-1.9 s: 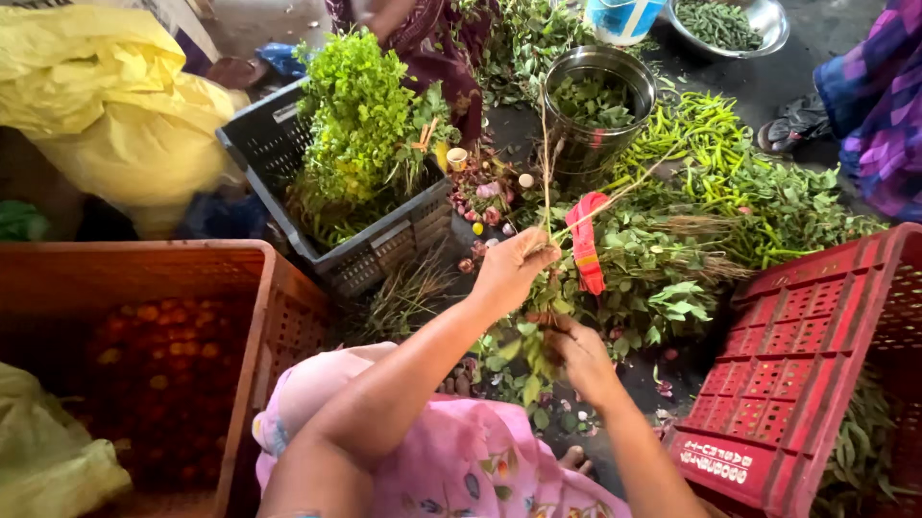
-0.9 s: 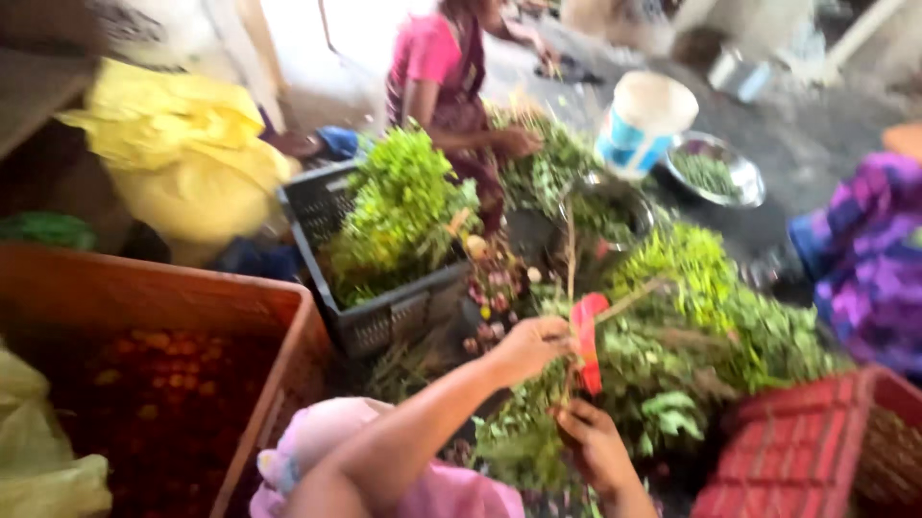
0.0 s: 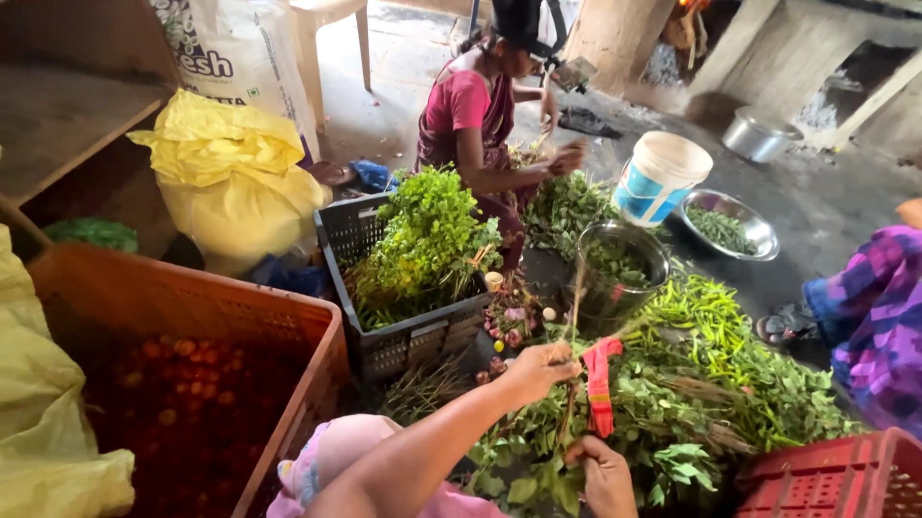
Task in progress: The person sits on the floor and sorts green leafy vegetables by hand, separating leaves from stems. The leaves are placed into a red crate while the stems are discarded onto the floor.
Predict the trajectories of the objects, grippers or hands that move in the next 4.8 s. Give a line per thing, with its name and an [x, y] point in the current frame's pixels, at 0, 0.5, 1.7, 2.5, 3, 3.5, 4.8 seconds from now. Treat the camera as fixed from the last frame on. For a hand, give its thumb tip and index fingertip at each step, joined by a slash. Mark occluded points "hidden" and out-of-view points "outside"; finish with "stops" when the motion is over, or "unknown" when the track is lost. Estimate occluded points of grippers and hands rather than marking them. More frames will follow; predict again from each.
thin bunch of leafy stems: [568, 381] [564, 362] [567, 379] [586, 414] [585, 421] [592, 418] [581, 400]
left hand: [578, 367]/[572, 370] [571, 346]/[568, 350] [577, 357]/[576, 363] [603, 410]/[602, 397] [606, 413]/[606, 405] [607, 417]/[610, 403] [593, 376]/[593, 381]
right hand: [585, 465]/[570, 462] [616, 442]/[605, 438] [582, 461]/[582, 442] [549, 462]/[592, 423] [568, 449]/[563, 435] [588, 441]/[571, 429] [564, 450]/[569, 432]

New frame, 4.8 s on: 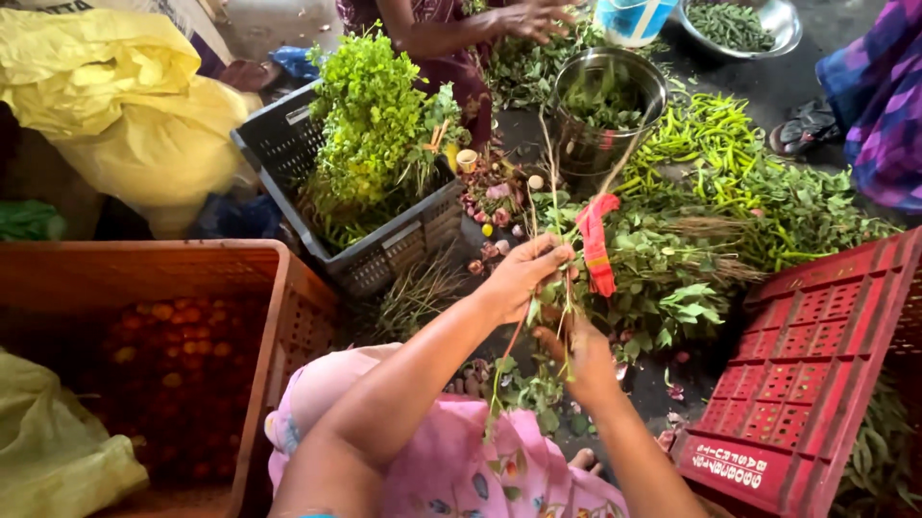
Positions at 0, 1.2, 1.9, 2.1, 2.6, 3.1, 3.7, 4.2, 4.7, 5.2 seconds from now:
thin bunch of leafy stems: [555, 281] [581, 304] [566, 295] [572, 278] [515, 237] [521, 241] [482, 231] [519, 252] [510, 256] [545, 290]
left hand: [564, 252]/[564, 257] [589, 305]/[586, 300] [578, 288]/[575, 283] [576, 278]/[579, 273] [521, 218]/[518, 218] [523, 220]/[521, 220] [481, 200]/[476, 202] [523, 226]/[522, 231] [509, 214]/[511, 218] [566, 264]/[565, 266]
right hand: [544, 335]/[548, 314] [586, 313]/[569, 314] [569, 325]/[560, 328] [567, 331]/[568, 322] [540, 334]/[530, 323] [524, 342]/[514, 344] [541, 361]/[528, 360] [529, 345]/[527, 328] [552, 344]/[560, 359] [524, 359]/[515, 353]

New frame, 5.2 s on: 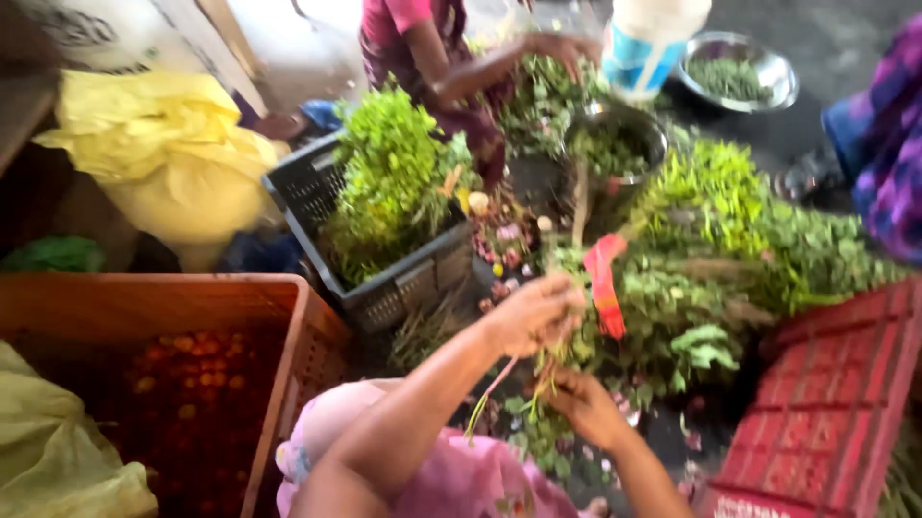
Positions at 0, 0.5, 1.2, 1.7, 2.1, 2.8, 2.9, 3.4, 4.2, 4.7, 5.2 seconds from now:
thin bunch of leafy stems: [559, 319] [575, 334] [571, 338] [561, 318] [506, 263] [550, 292] [550, 287] [552, 294] [507, 265] [547, 307] [577, 313]
left hand: [579, 294]/[578, 295] [594, 317]/[592, 322] [592, 328]/[590, 334] [581, 306]/[579, 312] [520, 235]/[522, 239] [547, 260]/[550, 269] [550, 263]/[553, 272] [556, 271]/[558, 278] [507, 225]/[510, 233] [558, 267]/[564, 272] [591, 309]/[584, 311]
right hand: [539, 389]/[530, 383] [559, 371]/[549, 365] [544, 382]/[539, 383] [541, 383]/[549, 380] [533, 391]/[532, 393] [541, 373]/[569, 352] [557, 369]/[574, 362] [563, 367]/[561, 363] [609, 351]/[599, 347] [544, 381]/[528, 368] [557, 366]/[566, 362]

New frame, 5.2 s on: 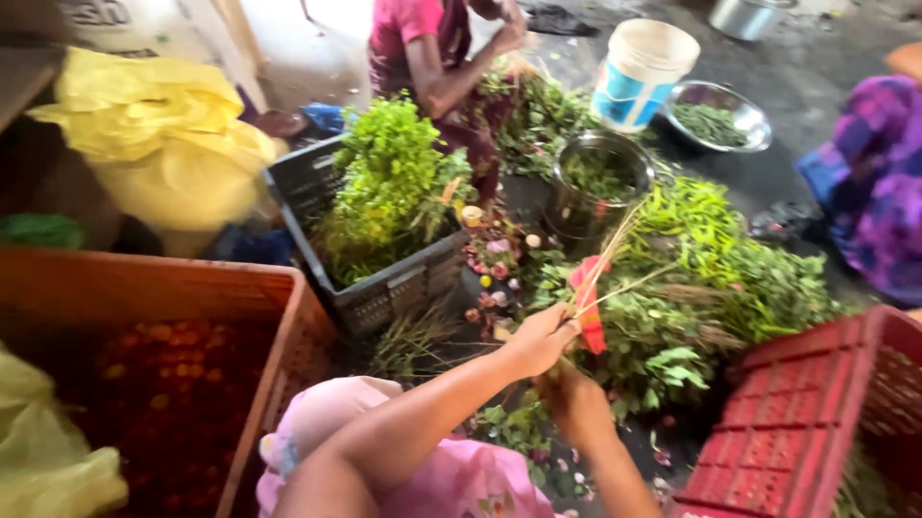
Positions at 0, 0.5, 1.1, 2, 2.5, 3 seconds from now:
thin bunch of leafy stems: [565, 331] [555, 335] [542, 301] [522, 292] [500, 271] [503, 309]
left hand: [579, 328]/[572, 329] [574, 323]/[564, 323] [550, 282]/[547, 286] [527, 263]/[528, 273] [500, 238]/[497, 247] [508, 285]/[505, 294]
right hand: [543, 382]/[551, 379] [539, 384]/[535, 376] [543, 398]/[546, 397] [523, 388]/[526, 377] [550, 373]/[547, 357] [543, 405]/[537, 416]

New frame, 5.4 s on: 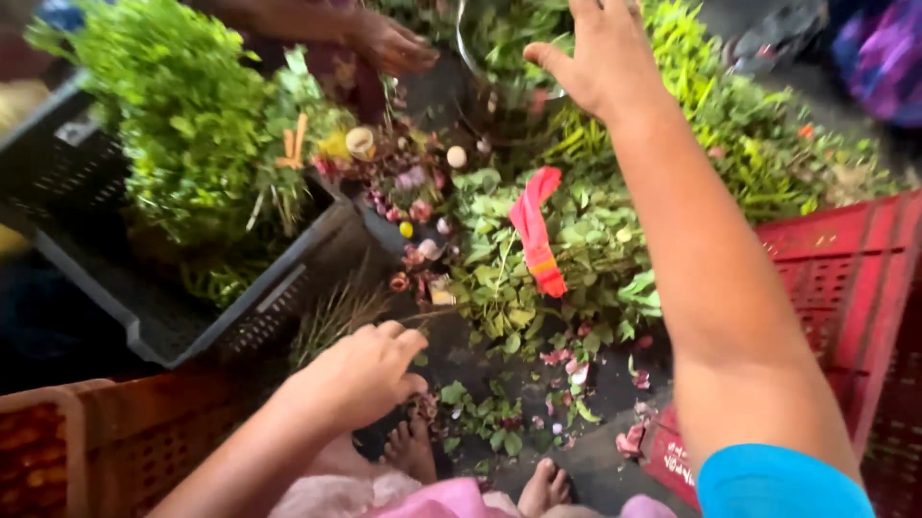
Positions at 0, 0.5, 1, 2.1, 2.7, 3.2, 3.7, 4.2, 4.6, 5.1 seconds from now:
large bundle of greens with red band: [569, 252] [576, 236] [661, 185] [578, 252] [566, 254] [636, 387] stops
thick bunch of greens with tan roots: hidden hidden hidden hidden [434, 214] [534, 252] [515, 332] [584, 428] [548, 419] [513, 423]
left hand: [416, 388]/[417, 347] outside/[376, 491] outside [404, 436]/[405, 397] [394, 405]/[394, 382] [473, 425]/[440, 343] [482, 399]/[477, 382] [494, 454]/[556, 475] [578, 420]/[588, 367] [528, 337]/[523, 327]
right hand: [538, 74]/[566, 26] [511, 292]/[504, 278] [628, 215]/[629, 199] [504, 292]/[497, 271] [489, 235]/[475, 217] [552, 301]/[558, 279] [615, 397]/[634, 356] [633, 435]/[686, 398] [579, 475]/[571, 400] [552, 476]/[565, 473]

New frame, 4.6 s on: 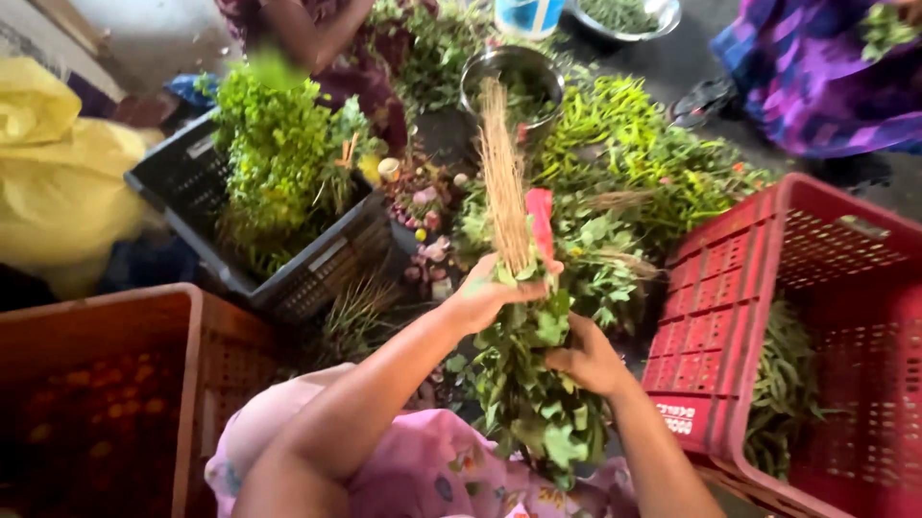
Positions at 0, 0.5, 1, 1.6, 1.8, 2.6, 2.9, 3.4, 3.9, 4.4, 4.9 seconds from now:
thick bunch of greens with tan roots: [521, 309] [497, 304] [508, 303] [508, 308] [513, 321] [502, 310] [504, 307] [502, 303] [495, 300] [501, 305] [508, 317]
left hand: [538, 290]/[544, 262] [505, 254]/[503, 254] [516, 270]/[510, 258] [505, 270]/[506, 258] [526, 295]/[521, 274] [517, 295]/[504, 271] [519, 295]/[505, 276] [507, 283]/[502, 261] [506, 264]/[496, 259] [516, 273]/[509, 257] [529, 292]/[529, 268]
right hand: [547, 357]/[539, 309] [522, 322]/[529, 315] [528, 320]/[530, 311] [542, 335]/[535, 324] [543, 334]/[534, 326] [539, 326]/[532, 330] [517, 341]/[523, 333] [549, 321]/[546, 324] [502, 376]/[495, 367] [531, 346]/[516, 330] [539, 362]/[517, 342]

